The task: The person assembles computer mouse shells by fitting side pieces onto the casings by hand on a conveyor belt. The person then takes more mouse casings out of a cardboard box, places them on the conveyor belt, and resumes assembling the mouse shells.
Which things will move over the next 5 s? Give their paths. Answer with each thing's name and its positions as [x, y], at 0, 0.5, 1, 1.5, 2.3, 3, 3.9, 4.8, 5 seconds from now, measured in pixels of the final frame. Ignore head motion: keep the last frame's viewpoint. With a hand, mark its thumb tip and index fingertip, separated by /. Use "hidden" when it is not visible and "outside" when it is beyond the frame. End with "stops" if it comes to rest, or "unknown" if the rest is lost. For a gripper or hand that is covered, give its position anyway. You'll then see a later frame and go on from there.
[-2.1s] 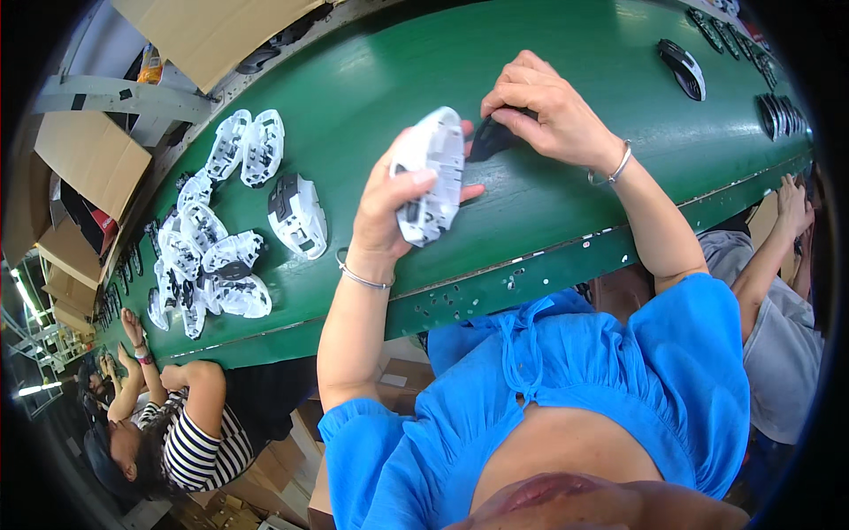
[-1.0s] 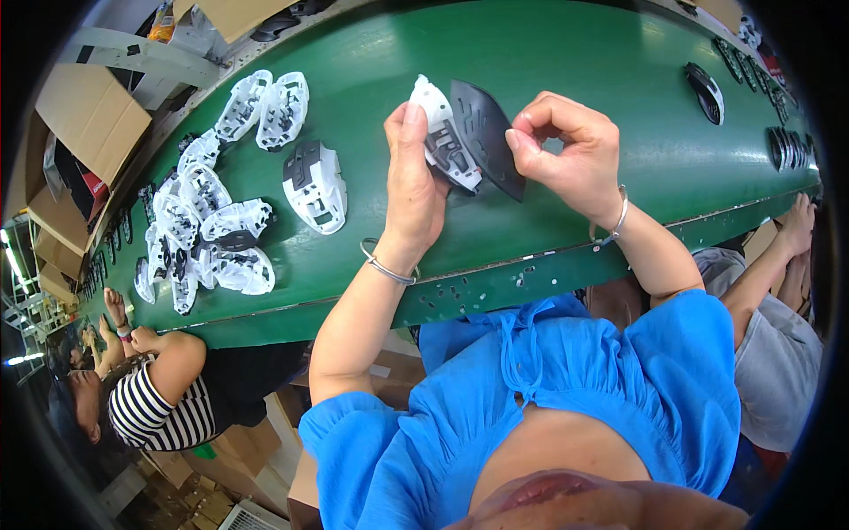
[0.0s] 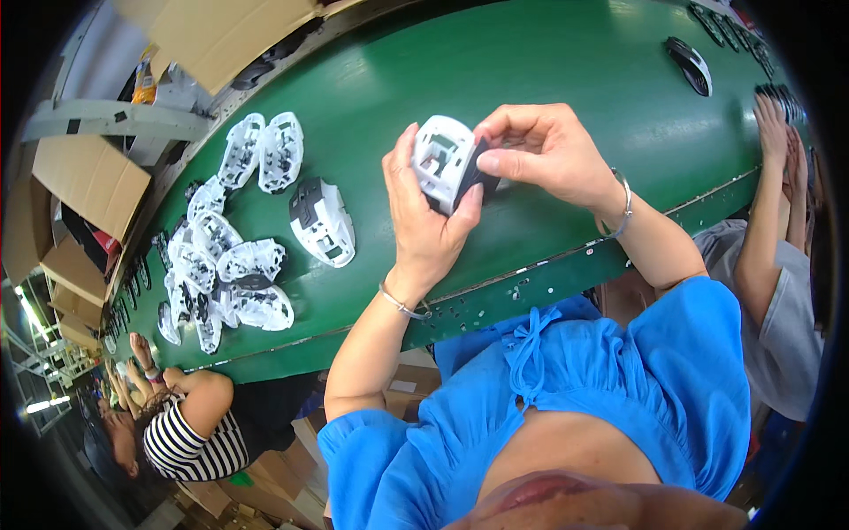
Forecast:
white mouse casing: [446, 162] [440, 170] [439, 175] [422, 177] [402, 176] [411, 184] [428, 188] [438, 130] [505, 57]
black side piece: [475, 172] [469, 181] [466, 178] [435, 177] [428, 176] [431, 200] [440, 201] [434, 128] hidden
left hand: [478, 186]/[410, 127] [471, 192]/[414, 139] [423, 161]/[425, 137] [447, 185]/[413, 143] [435, 192]/[386, 139] [444, 221]/[403, 145] [417, 240]/[389, 175] [257, 189]/[270, 167] [306, 247]/[272, 220]
right hand: [486, 160]/[474, 145] [478, 173]/[459, 159] [460, 145]/[485, 158] [448, 160]/[474, 163] [446, 190]/[467, 185] [432, 169]/[435, 173] [452, 208]/[421, 149] [459, 143]/[443, 111] [528, 89]/[520, 45]

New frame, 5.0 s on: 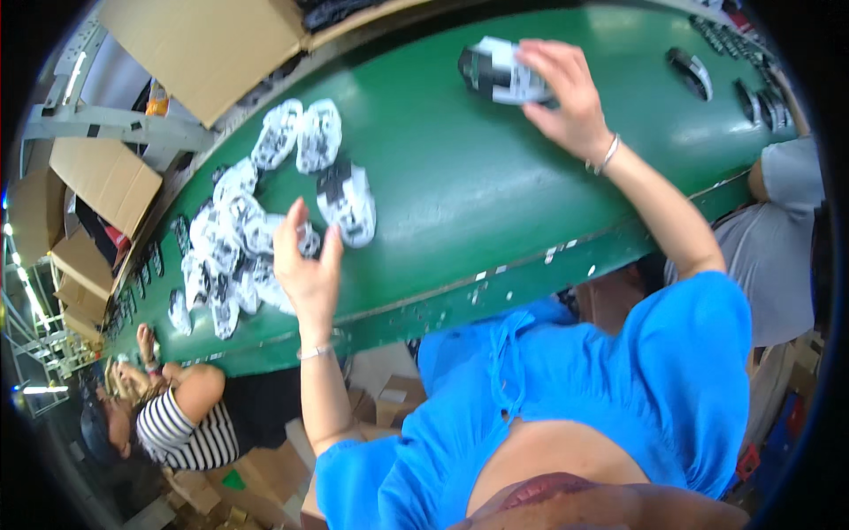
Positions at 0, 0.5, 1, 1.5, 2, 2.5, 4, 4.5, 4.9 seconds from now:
white mouse casing: [507, 73] [562, 49] [567, 48] [582, 63] stops
white mouse casing: [346, 203] [346, 203] [409, 186] [421, 159] [377, 156] [345, 166] [423, 172] [416, 170] [514, 67]
black side piece: hidden hidden hidden hidden [408, 138] [380, 122] [437, 182] [422, 176] hidden
white mouse casing: [318, 135] [318, 135] [318, 135] [318, 135] [318, 135] [318, 135] [318, 135] [318, 135] [326, 112]
left hand: [331, 228]/[301, 202] [331, 201]/[303, 189] [394, 226]/[382, 181] [423, 198]/[411, 141] [390, 156]/[398, 131] [331, 159]/[351, 135] [423, 217]/[403, 178] [404, 199]/[394, 164] [356, 121]/[315, 105]
right hand: [525, 100]/[518, 63] [565, 74]/[587, 33] [547, 55]/[548, 29] outside [395, 146]/[362, 121] [393, 132]/[411, 141] [441, 185]/[425, 148] [428, 177]/[424, 154] [515, 84]/[550, 64]

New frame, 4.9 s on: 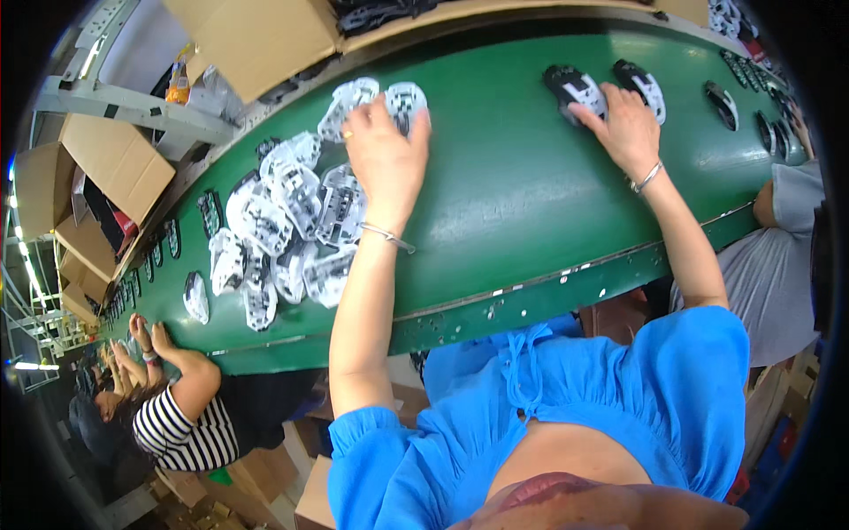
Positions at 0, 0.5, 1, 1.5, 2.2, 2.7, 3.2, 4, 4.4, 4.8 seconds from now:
white mouse casing: [406, 109] [435, 151] [456, 203] [463, 232] [431, 190] [428, 192] [419, 193] [460, 205] [479, 212] [482, 231]
black side piece: hidden hidden outside [553, 206] [497, 189] [451, 192] [446, 195] [473, 215] [489, 223] [487, 247]
left hand: [425, 123]/[383, 101] [457, 157]/[424, 100] [455, 222]/[438, 193] [482, 247]/[437, 220] [422, 180]/[426, 167] [457, 203]/[431, 174] [453, 210]/[417, 172] [473, 245]/[446, 190] [473, 257]/[456, 201] [466, 261]/[444, 185]
right hand: [572, 109]/[601, 93] outside outside [554, 186]/[534, 182] [500, 184]/[513, 191] [454, 191]/[475, 200] [453, 201]/[479, 210] [495, 189]/[497, 166] [494, 229]/[471, 188] [501, 249]/[488, 205]

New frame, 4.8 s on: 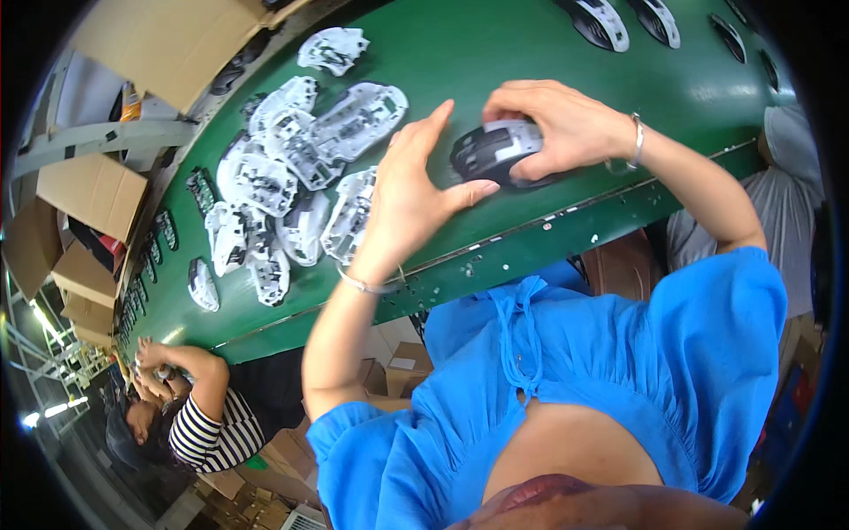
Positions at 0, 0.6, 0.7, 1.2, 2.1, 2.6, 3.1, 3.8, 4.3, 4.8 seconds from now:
white mouse casing: [501, 152] outside outside stops
white mouse casing with black side: [358, 119] [432, 120] [461, 173] [460, 97] [336, 126] [374, 143] [438, 120] [510, 23] outside outside
black side piece: hidden hidden hidden hidden [532, 127] [411, 108] [500, 87] [510, 40] [454, 71] [467, 98]
white mouse casing: [333, 49] [333, 49] [333, 49] [333, 49] [333, 49] [333, 49] [333, 49] [310, 67] [348, 135] [386, 117]
left hand: [484, 189]/[447, 108] [441, 147]/[414, 119] [478, 156]/[456, 153] [476, 123]/[419, 60] [354, 131]/[337, 115] [349, 139]/[379, 119] [432, 145]/[444, 74] [338, 100]/[322, 68] [320, 161]/[362, 147] [400, 157]/[358, 110]
right hand: [521, 172]/[498, 126] outside outside outside [534, 125]/[559, 115] [421, 129]/[437, 128] [511, 108]/[520, 105] [511, 46]/[526, 42] [459, 72]/[473, 86] [472, 102]/[487, 117]

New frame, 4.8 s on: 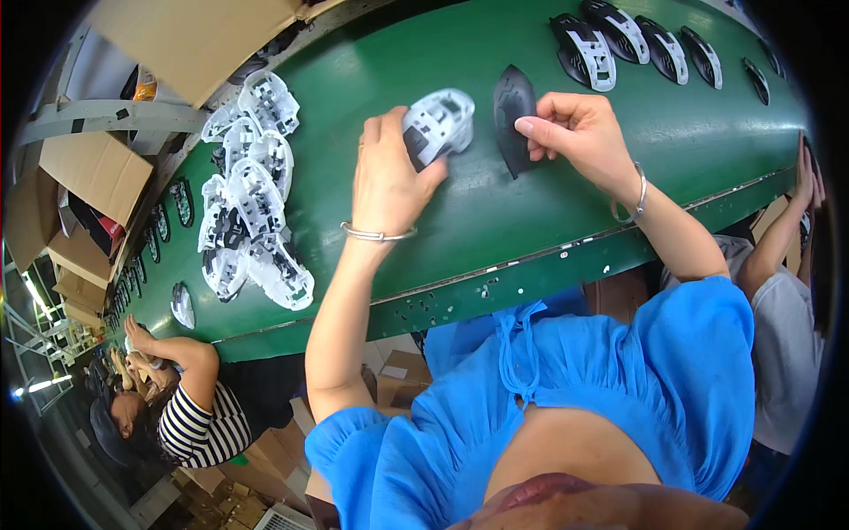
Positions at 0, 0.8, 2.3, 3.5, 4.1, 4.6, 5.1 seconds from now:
black side piece: [513, 119] [452, 141] [488, 163] hidden hidden hidden hidden
white mouse casing: [436, 127] [419, 135] [472, 156] [521, 40] [538, 62] stops
white mouse casing: [269, 102] [269, 102] [269, 102] [276, 85] [400, 154] [405, 164] [398, 169]
black side piece: hidden hidden hidden hidden hidden [492, 59] [531, 124]
left hand: [437, 165]/[401, 114] [391, 133]/[444, 115] [477, 206]/[455, 152] [282, 67]/[259, 69] [400, 209]/[391, 189] [391, 134]/[441, 120] [409, 155]/[428, 147]
right hand: [519, 125]/[528, 139] [463, 158]/[494, 147] [503, 155]/[485, 95] [517, 76]/[525, 27] outside [528, 64]/[509, 57] [541, 122]/[539, 88]

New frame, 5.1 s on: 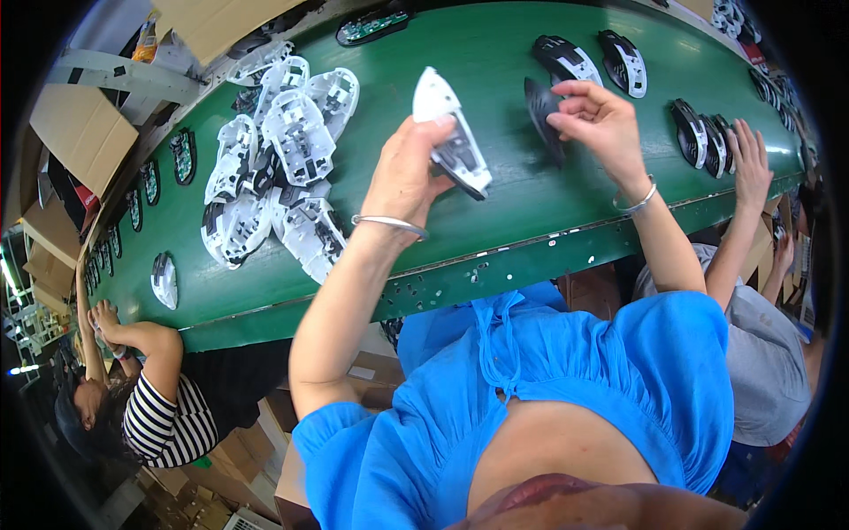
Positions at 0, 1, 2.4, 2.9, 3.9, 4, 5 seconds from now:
white mouse casing: [448, 132] [445, 130] [467, 139] [494, 153] [527, 54] stops
black side piece: [544, 119] [478, 146] [474, 170] hidden hidden hidden hidden
left hand: [456, 124]/[462, 125] [472, 170]/[420, 103] [455, 200]/[435, 148] [442, 145]/[417, 86] [328, 107]/[304, 70] [328, 100]/[300, 64] [337, 166]/[354, 167]
right hand: [553, 118]/[553, 91] [495, 148]/[483, 119] [491, 172]/[469, 136] [515, 158]/[468, 130] outside outside [480, 116]/[480, 105]

